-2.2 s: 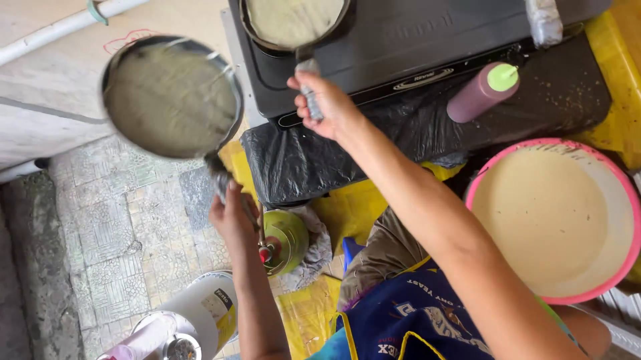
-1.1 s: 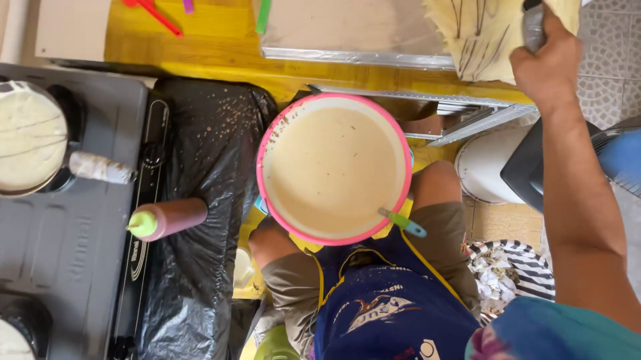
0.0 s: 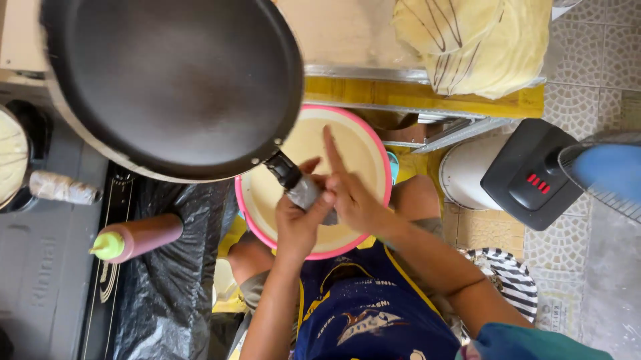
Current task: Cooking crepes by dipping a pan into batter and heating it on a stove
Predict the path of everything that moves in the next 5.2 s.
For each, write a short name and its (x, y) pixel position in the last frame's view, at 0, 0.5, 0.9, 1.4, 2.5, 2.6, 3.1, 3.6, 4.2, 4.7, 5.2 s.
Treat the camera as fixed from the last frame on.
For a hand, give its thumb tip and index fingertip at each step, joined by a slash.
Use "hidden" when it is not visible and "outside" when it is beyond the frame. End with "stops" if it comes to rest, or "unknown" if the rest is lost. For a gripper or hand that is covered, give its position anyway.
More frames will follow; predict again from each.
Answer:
black frying pan with wrapped handle: (175, 70) outside outside outside outside outside (192, 270) (297, 226) (244, 246) (217, 252) outside
squeeze bottle with green cap: (138, 237) (138, 237) (138, 237) (138, 237) (138, 237) (138, 237) (244, 226) (347, 248) (284, 248) (261, 279) (140, 225)
thin crepe with chocolate lines: (446, 25) outside outside outside hidden hidden hidden (468, 75) stops
left hand: (334, 192)/(315, 164) (397, 27)/(386, 22) outside outside outside outside (246, 341)/outside (314, 302)/(310, 315) (277, 330)/(274, 346) (264, 332)/(263, 346) outside
right hand: (335, 177)/(333, 128) outside outside outside (292, 185)/(269, 178) (218, 236)/(197, 189) (225, 253)/(230, 196) (346, 273)/(346, 240) (265, 268)/(264, 212) (252, 302)/(249, 246) (151, 242)/(146, 197)

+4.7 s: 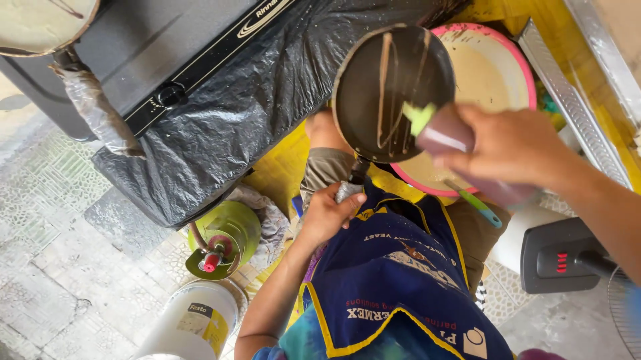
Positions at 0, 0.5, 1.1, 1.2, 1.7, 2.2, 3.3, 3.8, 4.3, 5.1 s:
black frying pan with wrapped handle: (394, 94) (213, 52) (435, 100) (440, 100) (453, 81) (471, 77) (489, 121) (519, 122) (519, 128) (468, 82)
squeeze bottle with green cap: (466, 150) outside stops
ladle with green handle: (475, 204) (480, 193) (486, 180) (506, 173) (535, 183) (549, 127) (528, 130) (559, 137) (561, 126) (516, 176)
left hand: (365, 196)/(351, 206) (289, 208)/(270, 226) (384, 190)/(365, 198) (384, 186)/(365, 194) (386, 151)/(363, 147) (420, 137)/(404, 153) (444, 169)/(426, 176) (441, 199)/(426, 200) (439, 203)/(428, 201) (389, 166)/(369, 168)
right hand: (435, 162)/(453, 114) (334, 25)/outside (495, 191)/(496, 195) (518, 189)/(517, 190) (579, 224)/(577, 205) (584, 205)/(592, 168) (543, 195)/(560, 172) (581, 215)/(599, 191) (573, 212)/(595, 185) (537, 225)/(538, 207)

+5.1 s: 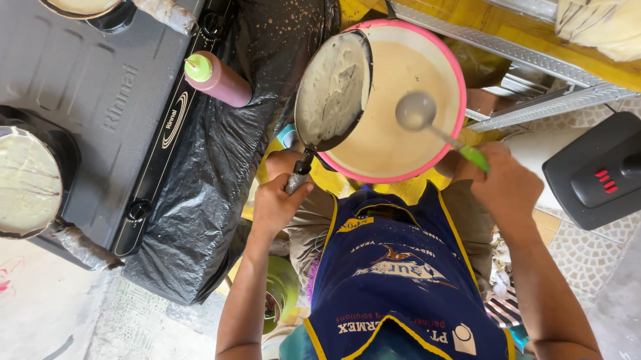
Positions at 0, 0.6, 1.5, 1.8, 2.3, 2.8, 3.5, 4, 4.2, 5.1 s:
black frying pan with wrapped handle: (334, 90) (378, 113) (333, 95) (333, 112) (331, 106) outside outside outside outside hidden
black frying pan with wrapped handle: (82, 6) (82, 6) (82, 6) (82, 6) (82, 6) outside outside outside outside (169, 175)
ladle with green handle: (443, 135) (418, 166) (431, 175) stops
thin crepe with chocolate lines: (82, 5) hidden hidden hidden hidden outside outside outside (604, 3) (604, 3)
left hand: (310, 187)/(293, 197) (319, 187)/(299, 181) (324, 190)/(311, 199) (336, 191)/(328, 198) (348, 184)/(344, 191) outside outside (292, 34)/(334, 33) (395, 80)/(392, 64) (239, 255)/(246, 263)
right hand: (484, 171)/(481, 152) (431, 180)/(427, 170) (486, 110)/(489, 111) (563, 202)/(575, 214) outside outside (584, 108)/(563, 86) (622, 71)/outside (583, 55)/(613, 39) (212, 79)/(225, 46)

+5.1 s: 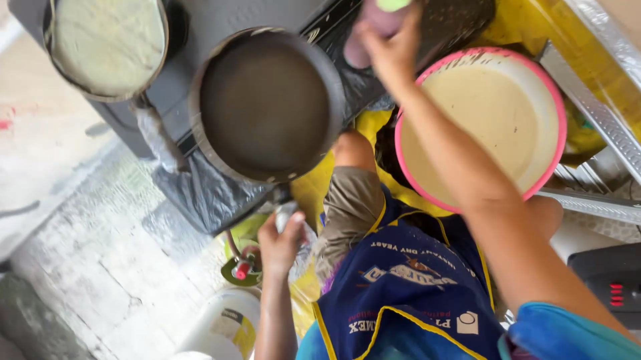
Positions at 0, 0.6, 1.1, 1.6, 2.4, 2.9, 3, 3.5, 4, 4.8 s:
black frying pan with wrapped handle: (266, 105) (487, 158) (469, 149) (216, 103) (446, 115) (474, 124) (474, 120) (501, 121) (478, 97) (520, 142)
squeeze bottle with green cap: (373, 32) (537, 207) (561, 200) (366, 47) (336, 44) stops
ladle with green handle: (492, 221) (492, 221) (492, 221) (492, 221) (495, 218) (548, 185) (567, 185) (542, 171) (552, 114) (545, 146)
left hand: (300, 215)/(300, 225) (429, 222)/(412, 231) (415, 220)/(401, 231) (286, 217)/(291, 226) (399, 205)/(383, 215) (412, 184)/(389, 190) (409, 180)/(379, 183) (439, 163)/(419, 175) (419, 154)/(419, 171) (465, 176)/(448, 191)
right hand: (362, 31)/(394, 5) (512, 206)/(536, 176) (523, 196)/(560, 172) (349, 66)/(386, 12) (481, 249)/(490, 238) (590, 218)/(574, 225) (617, 236)/(615, 227) (605, 235)/(613, 204) (607, 200)/(620, 165) (579, 220)/(598, 195)

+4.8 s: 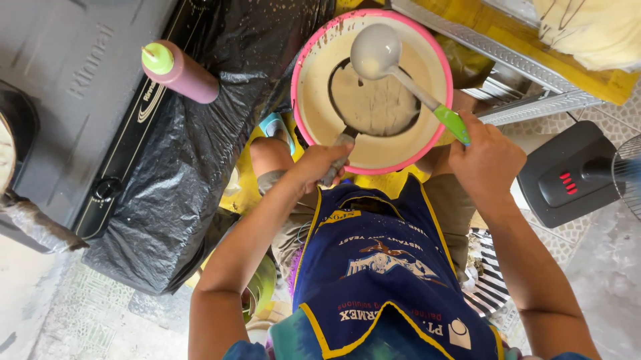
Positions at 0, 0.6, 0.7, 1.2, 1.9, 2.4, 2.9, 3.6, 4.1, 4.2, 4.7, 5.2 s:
black frying pan with wrapped handle: (5, 155) (5, 155) (5, 155) (5, 155) (5, 155) (5, 155) outside outside outside (610, 7) outside (124, 115)
black frying pan with wrapped handle: (375, 96) (394, 89) (396, 89) (371, 90) (368, 85) (355, 90) (214, 39) outside outside stops
ladle with green handle: (413, 88) (416, 97) (421, 82) (428, 137) (406, 164) (421, 172) stops
thin crepe with chocolate lines: outside outside outside outside outside outside outside (242, 6) outside stops
left hand: (351, 144)/(347, 164) (358, 171)/(355, 182) (358, 171)/(354, 182) (302, 155)/(287, 157) (318, 158)/(303, 147) (325, 161)/(328, 160) (206, 168)/(214, 173) (35, 193)/(60, 197) (134, 230)/(171, 208) (155, 218)/(198, 203) (305, 177)/(306, 169) (250, 234)/(240, 226)
right hand: (462, 143)/(464, 113) (476, 155)/(474, 125) (474, 147)/(476, 118) (463, 171)/(458, 150) (416, 176)/(418, 163) (228, 192)/(220, 185) outside (380, 124)/(340, 117) (569, 116)/(619, 90) (563, 109)/(623, 80) (534, 75)/(543, 70) (254, 153)/(252, 131)

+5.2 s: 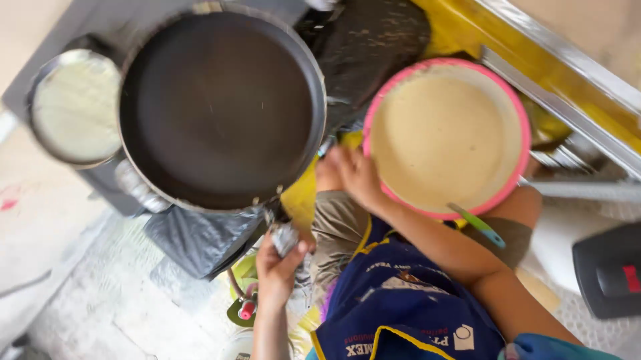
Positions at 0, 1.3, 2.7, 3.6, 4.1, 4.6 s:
black frying pan with wrapped handle: (222, 108) (433, 169) (392, 149) (431, 119) (404, 113) (448, 111)
squeeze bottle with green cap: hidden (507, 210) (293, 90) stops
ladle with green handle: (477, 225) (477, 225) (482, 202) (504, 167) (499, 128) (478, 165)
left hand: (308, 245)/(300, 234) (396, 242)/(381, 250) (360, 225)/(344, 235) (395, 176)/(380, 192) (375, 185)/(378, 198) (412, 182)/(407, 199)
right hand: (325, 168)/(328, 147) (475, 213)/(494, 183) (499, 205)/(502, 215) (563, 215)/(559, 182) (561, 186)/(551, 158) (548, 224)/(532, 192)

